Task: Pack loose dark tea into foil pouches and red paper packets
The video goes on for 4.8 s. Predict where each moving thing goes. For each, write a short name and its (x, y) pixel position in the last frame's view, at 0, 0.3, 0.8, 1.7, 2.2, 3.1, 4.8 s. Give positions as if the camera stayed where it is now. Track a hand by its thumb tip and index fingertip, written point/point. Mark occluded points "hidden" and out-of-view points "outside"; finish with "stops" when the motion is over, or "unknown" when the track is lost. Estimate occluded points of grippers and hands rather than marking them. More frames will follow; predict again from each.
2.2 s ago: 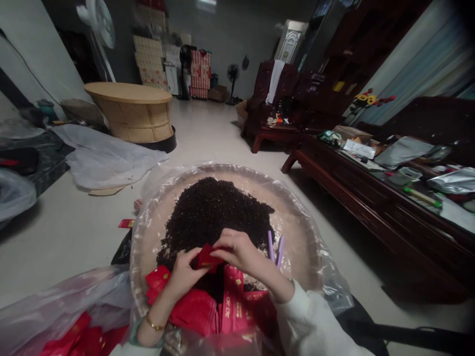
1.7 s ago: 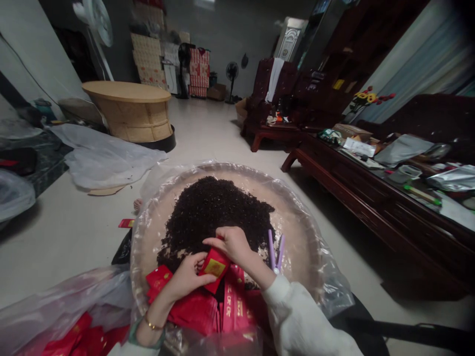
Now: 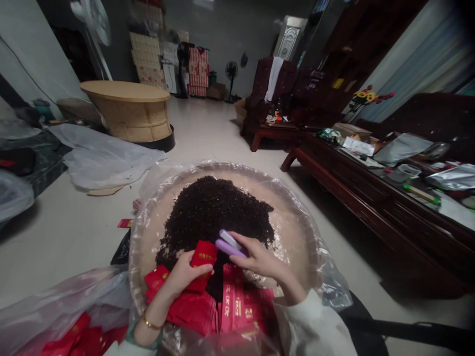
red foil tea pouch: (202, 264) (202, 270) (204, 269) (202, 276) (201, 274) (204, 272) hidden
purple heat sealer: (234, 248) (214, 251) (211, 250) (214, 247) (214, 246) (275, 248) (275, 257)
left hand: (214, 265)/(210, 259) (214, 271)/(211, 258) (216, 272)/(212, 266) (206, 251)/(212, 259) (203, 247)/(213, 258) (204, 249)/(214, 260) (189, 241)/(198, 242)
right hand: (232, 257)/(224, 237) (212, 260)/(208, 251) (212, 254)/(208, 252) (214, 250)/(208, 248) (214, 250)/(209, 251) (273, 235)/(277, 237) (192, 247)/(187, 250)

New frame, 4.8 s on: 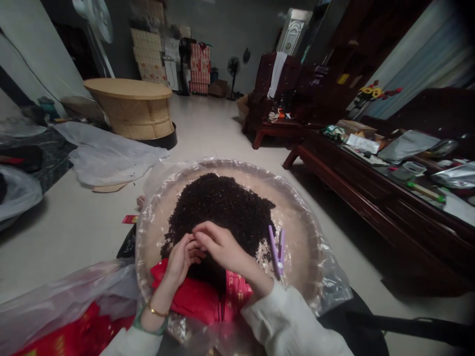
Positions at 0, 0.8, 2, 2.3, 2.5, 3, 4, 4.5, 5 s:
red foil tea pouch: (235, 295) (233, 291) (208, 259) (207, 265) (208, 265) (209, 264) (215, 267) (221, 253) (217, 262)
left hand: (193, 235)/(201, 237) (206, 239)/(208, 243) (212, 259)/(216, 254) (214, 258)/(219, 253) (215, 258)/(220, 255) (216, 260)/(219, 259) (218, 261)/(216, 267) (212, 250)/(212, 255) (213, 254)/(213, 262)
right hand: (196, 240)/(191, 243) (234, 285)/(232, 265) (213, 252)/(208, 231) (217, 252)/(210, 234) (217, 253)/(211, 235) (216, 259)/(215, 264) (214, 274)/(220, 282) (225, 251)/(235, 269) (219, 268)/(219, 280)

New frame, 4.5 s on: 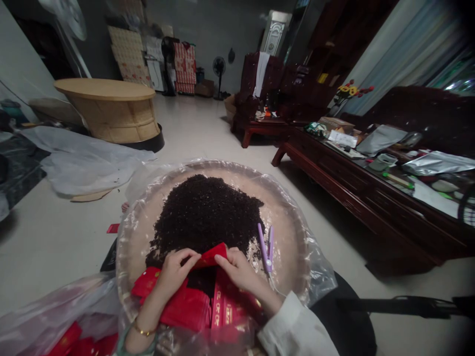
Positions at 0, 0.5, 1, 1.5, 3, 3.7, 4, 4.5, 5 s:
red foil tea pouch: (209, 258) (204, 268) (204, 259) (206, 259) (183, 244) (186, 244) (191, 247) stops
left hand: (201, 255)/(200, 261) (201, 260)/(201, 268) (203, 259)/(201, 247) (197, 265)/(208, 243) (188, 247)/(177, 234) (190, 247)/(181, 234) (194, 250)/(188, 234) stops
right hand: (213, 255)/(224, 273) (207, 274)/(208, 286) (215, 254)/(199, 259) (217, 248)/(194, 256) (194, 252)/(199, 248) (233, 212)/(224, 214) (234, 212)/(221, 207) (226, 207)/(204, 208) (222, 211)/(200, 211)

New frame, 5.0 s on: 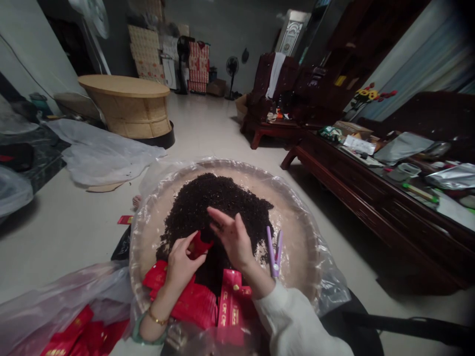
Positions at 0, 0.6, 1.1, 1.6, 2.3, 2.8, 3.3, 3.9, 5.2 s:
purple heat sealer: (275, 252) (275, 252) (275, 252) (275, 252) (275, 252) (275, 252) (275, 252) (275, 252) (252, 240)
red foil tea pouch: (199, 245) (191, 242) (194, 242) (200, 244) (201, 245) (212, 252) (210, 256) (208, 264) (204, 264)
left hand: (201, 250)/(197, 232) (196, 243)/(188, 229) (197, 244)/(189, 229) (199, 249)/(195, 231) (207, 255)/(199, 234) (210, 264)/(211, 247) (215, 270)/(215, 260) (218, 280)/(215, 264) (210, 256)/(214, 253)
right hand: (236, 211)/(213, 209) (234, 241)/(226, 225) (221, 241)/(216, 228) (216, 234)/(211, 231) (211, 238)/(210, 244) (211, 247)/(219, 259) (209, 257)/(210, 259) (195, 253)/(211, 255) unknown

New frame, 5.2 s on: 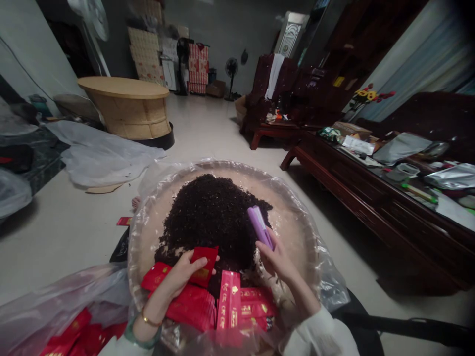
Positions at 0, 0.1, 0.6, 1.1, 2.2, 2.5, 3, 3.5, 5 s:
purple heat sealer: (251, 242) (249, 241) (223, 259) (222, 249) (221, 249) (219, 249) (220, 247) (218, 248) (235, 232)
left hand: (208, 258)/(213, 255) (209, 258)/(213, 255) (215, 270)/(217, 265) (210, 255)/(216, 261) (205, 249)/(208, 249) stops

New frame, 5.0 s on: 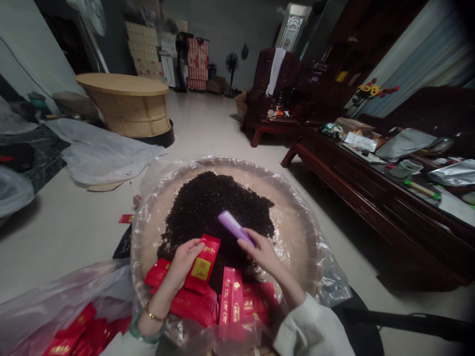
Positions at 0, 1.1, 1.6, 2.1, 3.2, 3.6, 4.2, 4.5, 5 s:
purple heat sealer: (237, 229) (278, 246) stops
red foil tea pouch: (202, 264) (206, 276) (208, 282) hidden hidden hidden hidden hidden hidden
red foil tea pouch: hidden hidden hidden hidden (225, 269) (225, 270) (222, 278) (191, 245) (181, 248)
red foil tea pouch: hidden hidden hidden hidden hidden hidden hidden (240, 241) (226, 253)
left hand: (207, 244)/(208, 243) (207, 246)/(209, 249) (208, 248)/(208, 255) (199, 239)/(201, 242) (226, 258)/(225, 243) (227, 262)/(223, 242) (223, 271)/(225, 252) (191, 247)/(192, 242) (212, 246)/(215, 243)
right hand: (240, 239)/(239, 232) (210, 249)/(212, 257) (214, 252)/(216, 259) (173, 281)/(164, 266) (221, 274)/(216, 266) (234, 251)/(227, 239) (235, 250)/(238, 258) (255, 236)/(250, 236) (235, 257)/(227, 250)

